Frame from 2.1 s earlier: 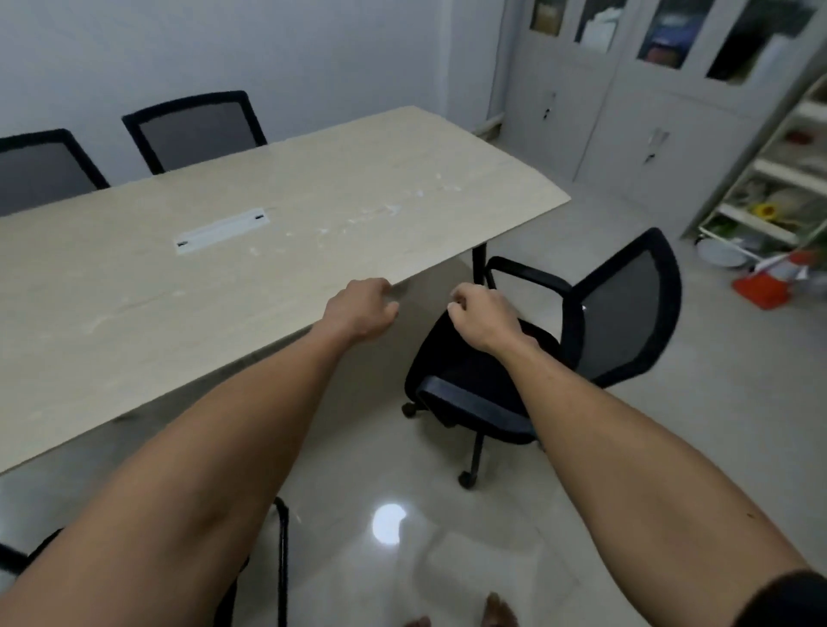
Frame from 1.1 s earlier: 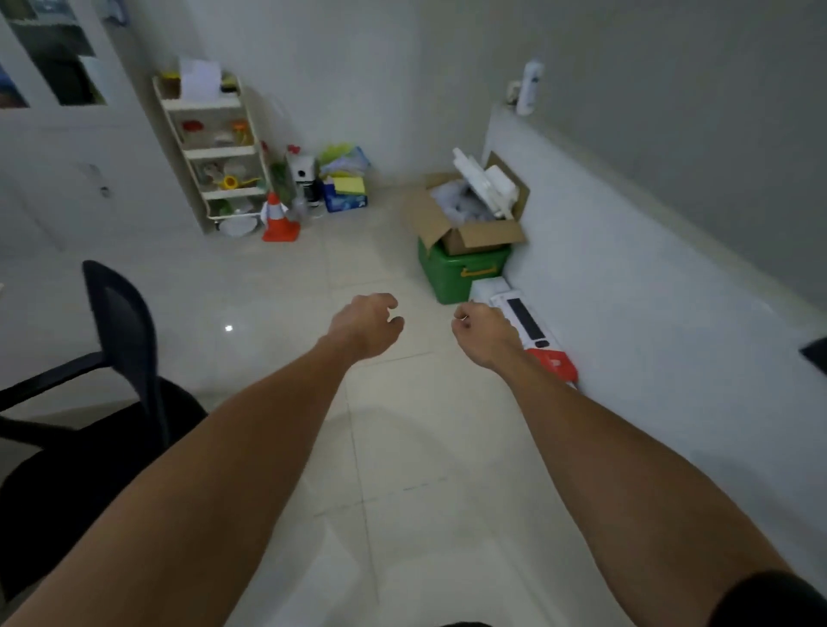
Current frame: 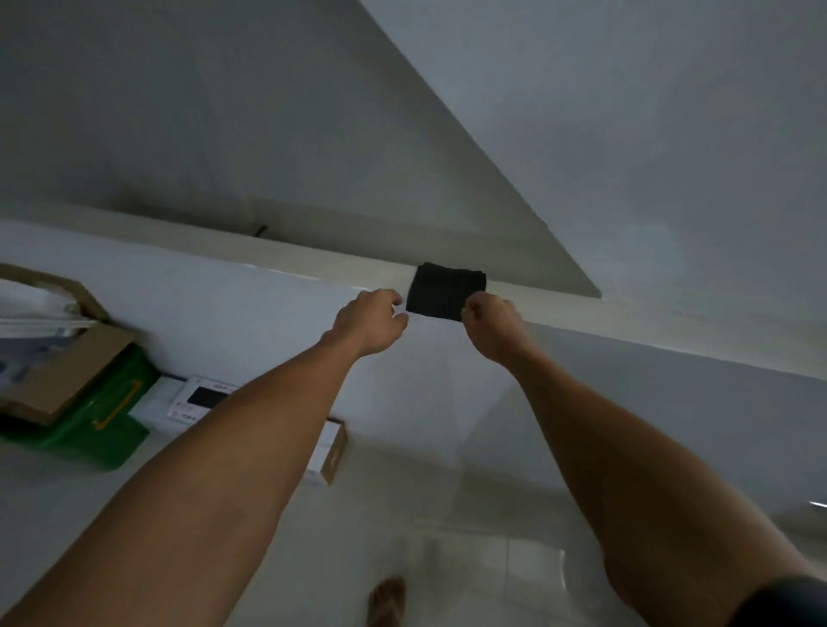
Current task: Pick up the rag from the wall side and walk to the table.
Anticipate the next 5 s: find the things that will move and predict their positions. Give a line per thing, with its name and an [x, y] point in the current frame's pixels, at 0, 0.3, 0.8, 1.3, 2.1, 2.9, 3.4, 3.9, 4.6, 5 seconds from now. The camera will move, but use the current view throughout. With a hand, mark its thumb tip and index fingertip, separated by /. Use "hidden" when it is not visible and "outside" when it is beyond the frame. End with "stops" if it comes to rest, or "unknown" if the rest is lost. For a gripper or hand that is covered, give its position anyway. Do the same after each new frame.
dark gray rag: [445, 291] [445, 291] [448, 295] [448, 296] [324, 274] outside hidden hidden hidden hidden
left hand: [406, 313]/[397, 298] [431, 273]/[427, 266] [435, 266]/[435, 254] [427, 272]/[433, 271] [284, 271]/[290, 265] outside unknown
right hand: [468, 307]/[468, 323] [487, 280]/[487, 282] [484, 268]/[493, 268] [477, 278]/[479, 272] [343, 249]/[339, 246] outside unknown

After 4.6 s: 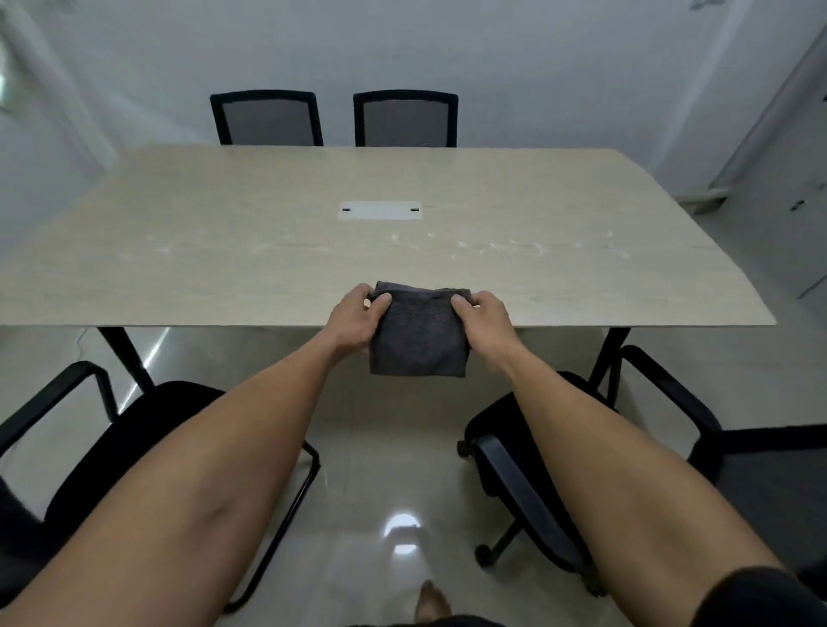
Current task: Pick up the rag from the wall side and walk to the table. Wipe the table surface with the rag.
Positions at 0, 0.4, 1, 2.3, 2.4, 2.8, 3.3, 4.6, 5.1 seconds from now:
dark gray rag: [419, 331] [423, 273] [425, 223] [590, 279] [600, 283] [612, 293] [611, 272] [618, 262] [598, 230]
left hand: [389, 293]/[381, 307] [397, 240]/[391, 253] [408, 192]/[403, 204] [576, 254]/[575, 258] [583, 260]/[581, 265] [564, 283]/[566, 269] stops
right hand: [458, 296]/[456, 312] [454, 243]/[457, 260] [454, 208]/[453, 211] [618, 290]/[611, 282] [626, 293]/[624, 285] [594, 281]/[619, 282] [592, 268]/[608, 262] [602, 262]/[611, 254] [585, 230]/[589, 224]

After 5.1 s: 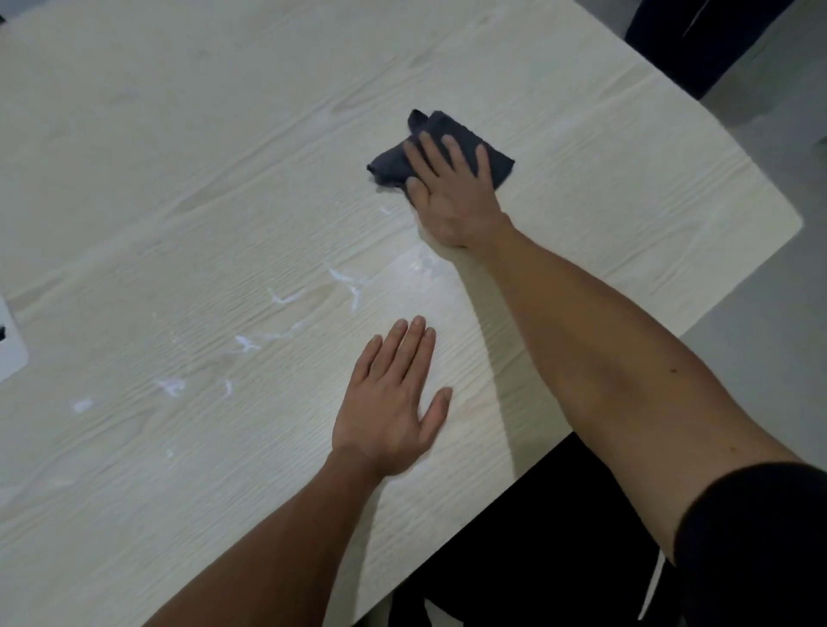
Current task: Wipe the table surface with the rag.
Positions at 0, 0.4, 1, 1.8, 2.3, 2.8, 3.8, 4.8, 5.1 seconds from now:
dark gray rag: [441, 160] [517, 163] [462, 186] [563, 187] [519, 193] [413, 250] [324, 289] [315, 195] [239, 272]
left hand: [442, 386]/[423, 330] [443, 387]/[424, 330] [443, 387]/[424, 330] [441, 387]/[422, 331] [442, 388]/[424, 330] [435, 390]/[415, 336] [320, 477]/[286, 409] stops
right hand: [415, 179]/[414, 146] [486, 168]/[492, 137] [441, 202]/[427, 169] [527, 176]/[554, 148] [494, 204]/[494, 167] [388, 269]/[386, 228] [308, 306]/[292, 270] [272, 199]/[292, 163] [224, 291]/[205, 263]

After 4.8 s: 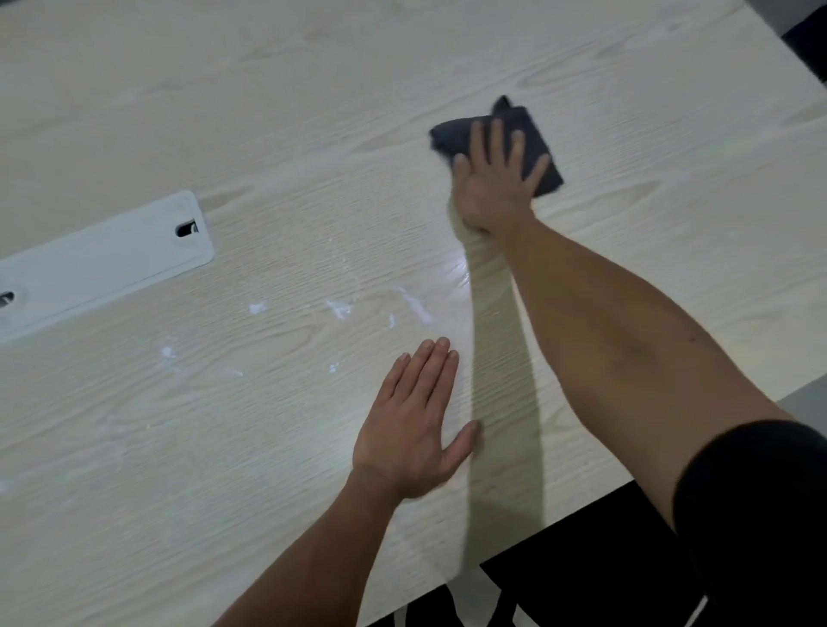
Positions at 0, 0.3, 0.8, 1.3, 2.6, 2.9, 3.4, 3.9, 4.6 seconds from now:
dark gray rag: [498, 160] [421, 217] [463, 224] [582, 226] [493, 308] [411, 280] [410, 260] [271, 275] [271, 325]
left hand: [469, 418]/[445, 352] [469, 418]/[445, 351] [469, 418]/[443, 352] [468, 417]/[442, 351] [330, 530]/[278, 456] [332, 529]/[283, 455] [333, 532]/[286, 459] [330, 525]/[280, 453] [328, 521]/[279, 451]
right hand: [462, 156]/[481, 126] [408, 230]/[389, 201] [431, 232]/[443, 195] [549, 216]/[578, 189] [461, 311]/[473, 270] [373, 279]/[399, 242] [375, 264]/[392, 226] [252, 296]/[238, 262] [251, 350]/[238, 309]

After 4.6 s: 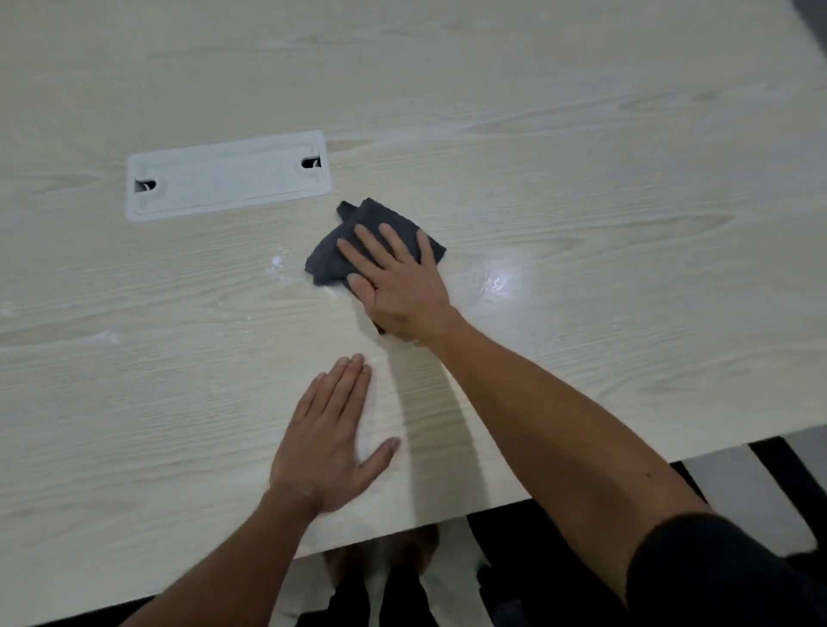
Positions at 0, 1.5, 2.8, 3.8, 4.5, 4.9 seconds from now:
dark gray rag: [375, 257] [331, 366] [425, 419] [339, 401] [220, 289] [277, 242]
left hand: [390, 434]/[359, 366] [300, 476]/[266, 408] [276, 472]/[268, 411] [176, 440]/[145, 393] [183, 436]/[147, 390] [183, 433]/[148, 389]
right hand: [356, 273]/[349, 238] [306, 395]/[306, 351] [388, 426]/[421, 386] [310, 416]/[330, 370] [194, 307]/[202, 268] [233, 239]/[279, 215]

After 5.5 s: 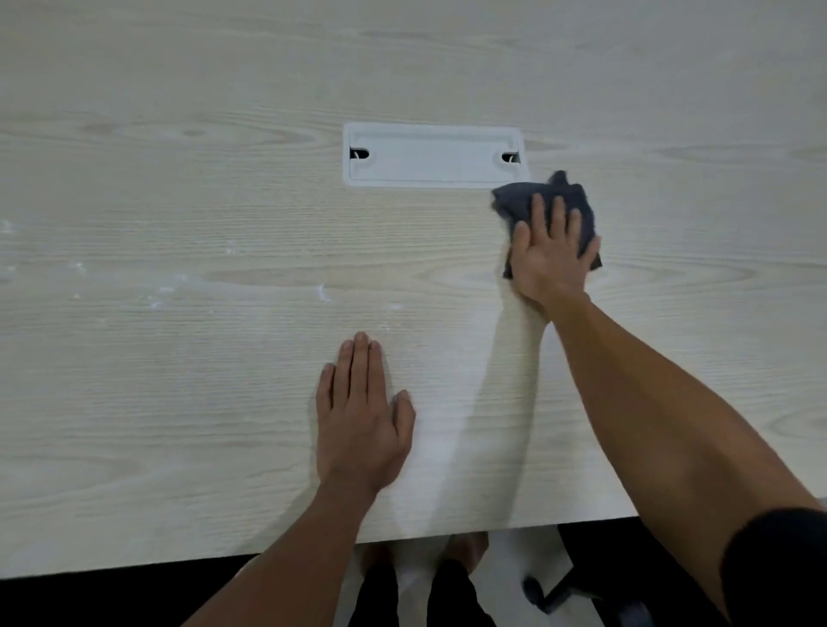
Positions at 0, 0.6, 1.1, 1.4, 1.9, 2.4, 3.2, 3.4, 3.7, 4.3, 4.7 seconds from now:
dark gray rag: [548, 230] [503, 256] [354, 296] [453, 302] [374, 371] [602, 401] [612, 444] [455, 460] [350, 392] [340, 463] [340, 267]
left hand: [395, 393]/[364, 346] [390, 393]/[364, 347] [307, 417]/[282, 372] [306, 432]/[275, 387] [296, 436]/[271, 387] [296, 436]/[273, 388] [293, 439]/[273, 388] [290, 437]/[274, 387] [251, 429]/[239, 393] [184, 438]/[171, 399] [184, 443]/[170, 401]
right hand: [524, 226]/[541, 200] [486, 264]/[487, 231] [324, 312]/[340, 271] [436, 315]/[433, 278] [346, 393]/[360, 346] [577, 391]/[606, 363] [583, 434]/[619, 410] [416, 462]/[459, 424] [332, 422]/[330, 376] [297, 483]/[340, 430] [310, 273]/[336, 237]

